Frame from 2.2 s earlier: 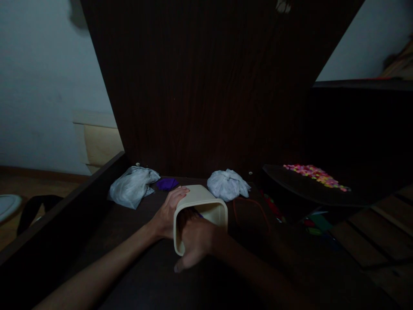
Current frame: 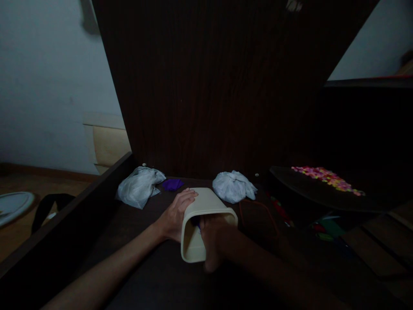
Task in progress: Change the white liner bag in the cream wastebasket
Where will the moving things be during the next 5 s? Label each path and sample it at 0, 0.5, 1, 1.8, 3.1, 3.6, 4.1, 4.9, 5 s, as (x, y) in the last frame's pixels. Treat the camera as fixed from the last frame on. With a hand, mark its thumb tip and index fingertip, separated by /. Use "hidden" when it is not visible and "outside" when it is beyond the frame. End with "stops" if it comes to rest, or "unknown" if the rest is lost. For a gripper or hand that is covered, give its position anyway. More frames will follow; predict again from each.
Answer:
purple cloth: (201, 227) hidden hidden (194, 236) (203, 222) (192, 242) (205, 239) (197, 236) (196, 235)
left hand: (198, 242)/(196, 202) (198, 242)/(195, 203) (197, 237)/(194, 201) (195, 235)/(192, 194) (196, 235)/(193, 199) (195, 240)/(193, 198) (196, 242)/(195, 198) (198, 235)/(194, 198) (198, 233)/(194, 197)
right hand: (188, 243)/(186, 222) (190, 285)/(191, 217) (177, 288)/(183, 226) (188, 255)/(183, 240) (172, 276)/(173, 226) (186, 264)/(179, 246) (203, 246)/(200, 240) (179, 286)/(183, 218) (174, 286)/(179, 218)

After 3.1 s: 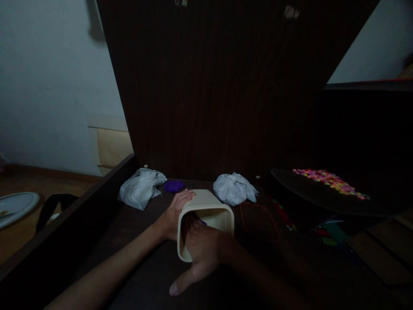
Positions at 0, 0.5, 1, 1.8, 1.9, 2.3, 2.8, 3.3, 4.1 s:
purple cloth: (203, 224) (192, 244) (205, 242) (198, 238) (197, 237) (192, 235) (206, 239) (200, 217) hidden
right hand: (172, 278)/(173, 228) (186, 267)/(179, 248) (204, 249)/(200, 242) (178, 289)/(184, 220) (174, 288)/(179, 220) (186, 253)/(179, 235) (202, 261)/(202, 238) (184, 293)/(190, 221) (165, 218)/(167, 208)

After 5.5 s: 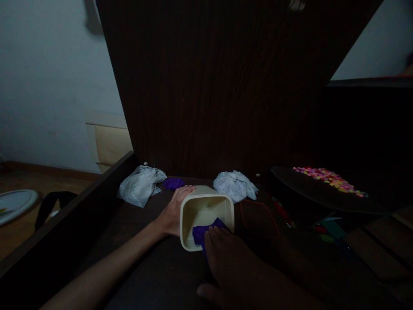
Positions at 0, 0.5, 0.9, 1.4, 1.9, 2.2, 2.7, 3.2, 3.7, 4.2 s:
cream wastebasket: (206, 217) (207, 218) (206, 217) (206, 218) (206, 218) (208, 218) (206, 217) (207, 217) (208, 218) (206, 201)
purple cloth: (205, 233) (203, 219) (200, 212) (195, 222) (201, 239) (205, 228) (201, 213) (198, 230) (209, 231) (197, 217)
left hand: (198, 237)/(194, 193) (198, 239)/(194, 194) (199, 235)/(195, 195) (197, 234)/(193, 194) (197, 239)/(194, 194) (199, 238)/(196, 195) (199, 237)/(195, 194) (198, 235)/(194, 193) (198, 234)/(198, 190) (190, 216)/(190, 188)
right hand: (200, 295)/(202, 237) (188, 291)/(201, 230) (178, 278)/(187, 214) (182, 263)/(177, 229) (204, 256)/(194, 243) (205, 254)/(199, 231) (186, 280)/(188, 221) (193, 251)/(184, 233) (215, 247)/(206, 238) (201, 230)/(196, 219)

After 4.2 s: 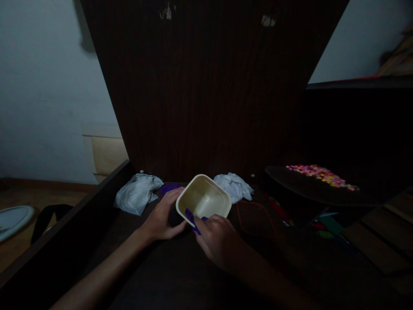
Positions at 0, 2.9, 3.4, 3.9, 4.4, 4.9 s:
cream wastebasket: (202, 204) (196, 225) (196, 222) (198, 225) stops
purple cloth: (194, 221) (193, 226) (191, 245) (196, 227) (193, 221) (189, 235)
left hand: (186, 221)/(184, 192) (191, 240)/(183, 201) (189, 244)/(181, 198) (192, 245)/(184, 202) (192, 243)/(184, 205) (191, 236)/(182, 203)
right hand: (198, 234)/(193, 223) (162, 290)/(169, 231) (188, 262)/(180, 248) (185, 267)/(189, 238) (171, 296)/(181, 232) (178, 263)/(174, 237)

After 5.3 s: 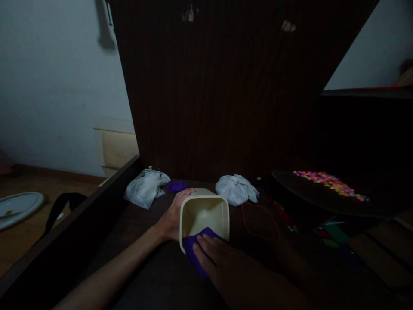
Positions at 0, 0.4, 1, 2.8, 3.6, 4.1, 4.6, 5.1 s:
purple cloth: (196, 245) (203, 232) (204, 215) hidden hidden hidden hidden (208, 209)
right hand: (203, 263)/(191, 246) (200, 251)/(198, 232) (184, 283)/(192, 220) unknown

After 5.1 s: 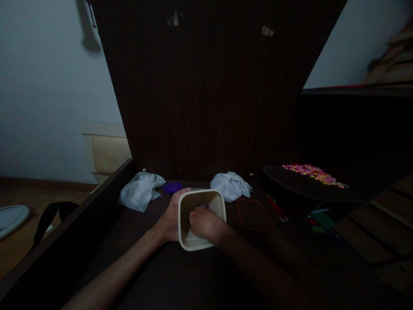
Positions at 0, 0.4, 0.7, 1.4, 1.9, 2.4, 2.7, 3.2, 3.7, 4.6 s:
cream wastebasket: (202, 219) (204, 219) (203, 218) (209, 219) (205, 215) (205, 217) (203, 212) (198, 208) (194, 213) (199, 223)
purple cloth: (205, 207) hidden hidden hidden hidden hidden (204, 216) (205, 221) (236, 190) (172, 183)
left hand: (198, 234)/(190, 193) (199, 235)/(190, 194) (198, 235)/(189, 193) (200, 237)/(193, 196) (197, 234)/(191, 193) (196, 232)/(192, 192) (196, 233)/(193, 195) (197, 232)/(191, 192) (192, 239)/(186, 192) (191, 264)/(191, 199)

